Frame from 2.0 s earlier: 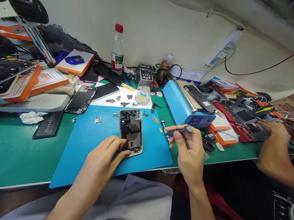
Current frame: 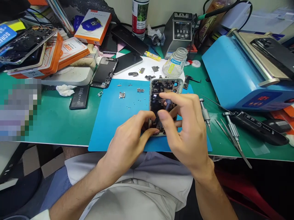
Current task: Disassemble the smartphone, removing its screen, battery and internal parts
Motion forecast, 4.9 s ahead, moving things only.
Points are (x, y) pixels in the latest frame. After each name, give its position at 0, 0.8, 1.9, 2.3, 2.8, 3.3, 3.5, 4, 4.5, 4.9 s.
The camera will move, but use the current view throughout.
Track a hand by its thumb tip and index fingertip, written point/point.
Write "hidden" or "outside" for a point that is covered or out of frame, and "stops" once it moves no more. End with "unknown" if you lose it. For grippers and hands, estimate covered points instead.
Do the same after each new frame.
gray precision screwdriver: (167, 107) (175, 106) (171, 106) (165, 103) (172, 107) (186, 114) (183, 111) (181, 115) (180, 113) (171, 107)
left hand: (153, 128)/(154, 122) (152, 128)/(154, 125) (152, 126)/(152, 125) (150, 124)/(152, 127) (150, 125)/(151, 129) (153, 128)/(157, 129) (154, 128)/(159, 128) (151, 127)/(157, 131) stops
right hand: (170, 111)/(160, 95) (171, 110)/(163, 91) (165, 106)/(162, 92) (163, 106)/(154, 93) (162, 109)/(166, 94) (183, 107)/(196, 87) (179, 109)/(194, 90) (175, 112)/(185, 94) (173, 112)/(182, 95) (164, 110)/(165, 94)

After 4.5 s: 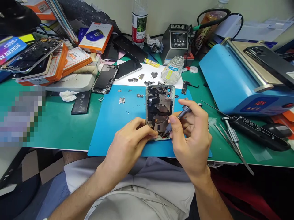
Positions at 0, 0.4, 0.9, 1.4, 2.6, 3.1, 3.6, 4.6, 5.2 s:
opened smartphone chassis: (160, 112) (160, 111) (163, 111) (161, 112) (168, 134) (168, 134) (167, 133) (173, 130) (173, 130)
gray precision screwdriver: (177, 119) (168, 112) (168, 109) (175, 112) (220, 123) (243, 118) (224, 125) (220, 125) (220, 125)
metal tweezers: (235, 150) (235, 150) (235, 150) (235, 150) (235, 150) (235, 150) (243, 147) (261, 140) (282, 138)
left hand: (149, 131)/(155, 136) (150, 131)/(156, 136) (150, 131)/(157, 136) (150, 132)/(158, 135) (120, 105)/(125, 105) (117, 105)/(120, 106) (154, 151)/(159, 126) (161, 148)/(176, 131) (161, 147)/(170, 138)
right hand: (171, 117)/(178, 101) (162, 116)/(162, 100) (171, 112)/(163, 98) (172, 115)/(174, 98) (220, 113)/(232, 97) (239, 117)/(233, 108) (229, 128)/(224, 115) (231, 131)/(232, 114) (253, 131)/(255, 133)

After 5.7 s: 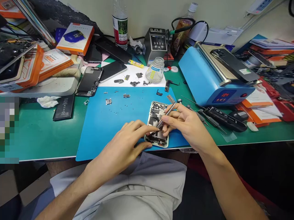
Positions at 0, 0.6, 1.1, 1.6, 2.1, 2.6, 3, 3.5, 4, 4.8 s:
opened smartphone chassis: (158, 124) (158, 124) (159, 124) (159, 124) (158, 124) (159, 123) (158, 124) (158, 124) (158, 124) (147, 133)
metal tweezers: (166, 115) (174, 120) (204, 124) (179, 142) (177, 142) (175, 140) (206, 116) (190, 115) (211, 116) hidden
black charging port flex cable: (156, 139) (156, 139) (157, 136) (157, 137) (158, 138) (158, 138) (161, 128) (61, 111) (74, 114) (74, 114)
left hand: (149, 141)/(158, 131) (152, 145)/(157, 133) (157, 135)/(152, 142) (157, 135)/(152, 141) (157, 136)/(152, 141) (157, 135)/(152, 141) (151, 124)/(151, 128) (66, 105)/(63, 106) (146, 140)/(137, 118) (135, 145)/(145, 131)
right hand: (161, 114)/(166, 112) (172, 117)/(175, 117) (201, 116)/(196, 122) (172, 143)/(177, 147) (172, 142)/(179, 148) (168, 142)/(173, 146) (209, 110)/(202, 107) (185, 115)/(182, 107) (204, 106)/(198, 102) unknown

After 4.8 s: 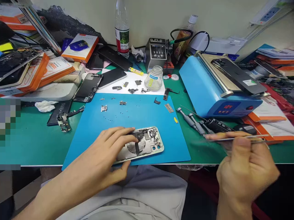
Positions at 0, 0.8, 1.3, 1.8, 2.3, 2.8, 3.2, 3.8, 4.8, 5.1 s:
opened smartphone chassis: (139, 145) (145, 146) (141, 147) (142, 147) (141, 148) (143, 148) (141, 150) (144, 142) (140, 136) (138, 137)
gray precision screwdriver: (198, 125) hidden hidden hidden hidden hidden hidden (203, 133) (144, 142) (142, 139)
gray precision screwdriver: (188, 120) (188, 120) (188, 120) (183, 113) (186, 120) (186, 119) (190, 120) stops
metal tweezers: hidden (192, 119) (188, 134) stops
left hand: (125, 157)/(137, 142) (137, 163)/(142, 146) (134, 161)/(133, 140) (131, 159)/(132, 140) (123, 163)/(125, 141) (136, 160)/(140, 138) (132, 160)/(135, 139) (137, 152)/(133, 129) (140, 148)/(123, 134) (139, 150)/(124, 135)

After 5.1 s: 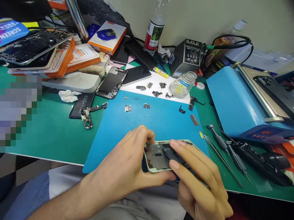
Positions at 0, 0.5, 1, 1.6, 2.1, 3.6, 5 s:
opened smartphone chassis: (174, 156) (171, 153) (175, 154) (173, 162) (174, 160) (173, 158) (173, 155)
gray precision screwdriver: (175, 158) (180, 162) (182, 163) (198, 156) (232, 163) (184, 165) (187, 166)
left hand: (169, 168)/(154, 147) (170, 170)/(155, 148) (170, 167)/(154, 148) (164, 148)/(164, 147) (173, 167)/(171, 169) (168, 182)/(155, 154) (166, 175)/(152, 150)
right hand: (180, 167)/(169, 163) (182, 165)/(175, 164) (184, 168)/(191, 148) (206, 152)/(206, 139) (248, 154)/(246, 143) (183, 158)/(177, 162) (183, 157)/(181, 165)

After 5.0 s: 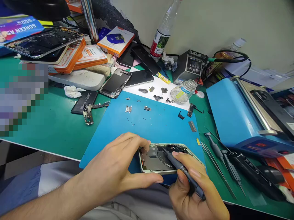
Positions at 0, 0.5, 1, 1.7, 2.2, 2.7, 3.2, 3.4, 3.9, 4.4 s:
opened smartphone chassis: (169, 158) (168, 157) (168, 158) (168, 159) (168, 159) (166, 162) (168, 164) stops
gray precision screwdriver: (182, 170) (182, 170) (183, 171) (175, 164) (182, 170) (204, 174) (222, 172) (225, 179) (234, 192) (242, 199)
left hand: (161, 177)/(149, 152) (160, 177)/(148, 153) (159, 176)/(149, 153) (158, 176)/(149, 153) (159, 177)/(149, 153) (150, 180)/(154, 147) (155, 152)/(155, 155) (156, 153)/(156, 154) (160, 155)/(159, 153) (164, 149)/(161, 148)
right hand: (179, 161)/(176, 169) (180, 162)/(174, 169) (181, 163)/(175, 170) (179, 167)/(172, 172) (184, 173)/(188, 162) (185, 164)/(212, 162) (220, 169)/(237, 163) (224, 174)/(243, 170) (220, 180)/(258, 186) (218, 181)/(270, 193)

